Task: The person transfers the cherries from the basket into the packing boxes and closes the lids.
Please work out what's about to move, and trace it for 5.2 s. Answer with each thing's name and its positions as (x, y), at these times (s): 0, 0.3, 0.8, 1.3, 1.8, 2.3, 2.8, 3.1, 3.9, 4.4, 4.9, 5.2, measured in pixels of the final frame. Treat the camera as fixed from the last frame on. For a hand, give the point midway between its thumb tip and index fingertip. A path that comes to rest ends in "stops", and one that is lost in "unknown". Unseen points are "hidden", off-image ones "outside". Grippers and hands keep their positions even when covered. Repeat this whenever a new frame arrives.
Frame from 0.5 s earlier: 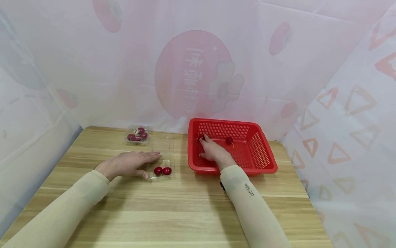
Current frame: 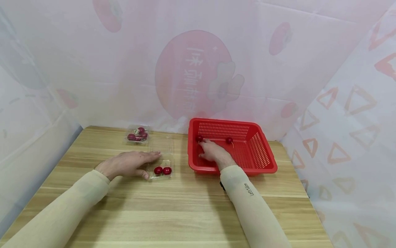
red cherry: (200, 138) (200, 138) (199, 139) (203, 151) (203, 150) (204, 148) (202, 141) (199, 138) (176, 148) (168, 154) (167, 160) (168, 161)
right hand: (194, 150) (194, 149) (191, 149) (195, 155) (196, 151) (197, 151) (194, 144) (191, 141) (169, 149) (164, 156) (163, 159) (163, 159)

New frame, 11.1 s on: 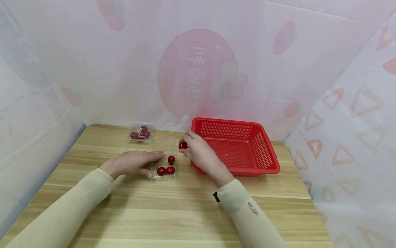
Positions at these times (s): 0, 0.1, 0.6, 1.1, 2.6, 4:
red cherry: (171, 160) (171, 160) hidden hidden (166, 172) (166, 171)
red cherry: (183, 145) (179, 148) (168, 153) (163, 159) (157, 175) (157, 175)
clear plastic clamshell box: (165, 165) (165, 165) (165, 165) (165, 165) (158, 176) (158, 175)
left hand: (154, 166) (154, 166) (155, 165) (155, 165) (152, 169) (149, 140)
right hand: (175, 148) (171, 149) (161, 154) (158, 158) (161, 179) (161, 177)

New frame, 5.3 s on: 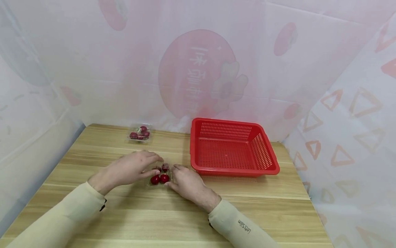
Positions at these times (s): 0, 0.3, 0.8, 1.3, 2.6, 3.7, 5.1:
red cherry: (165, 167) (165, 167) (166, 166) (166, 166) (169, 162) (171, 160) (171, 157)
red cherry: (157, 169) (157, 171) hidden hidden (161, 162) (162, 160) (163, 158)
clear plastic clamshell box: (160, 174) (161, 174) (162, 174) (162, 173) (162, 166) (163, 164) (165, 162)
left hand: (156, 167) (157, 174) (157, 177) (157, 178) (146, 167) (146, 163) (159, 178)
right hand: (164, 176) (166, 178) (167, 175) (166, 172) (168, 166) stops

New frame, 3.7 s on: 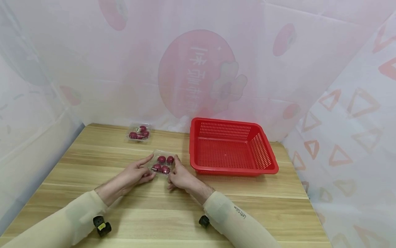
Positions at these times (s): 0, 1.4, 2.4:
red cherry: (170, 160) (171, 157) (169, 136)
red cherry: (161, 160) (162, 158) (161, 137)
clear plastic clamshell box: (163, 164) (164, 162) (164, 140)
left hand: (146, 162) (158, 178) (159, 151)

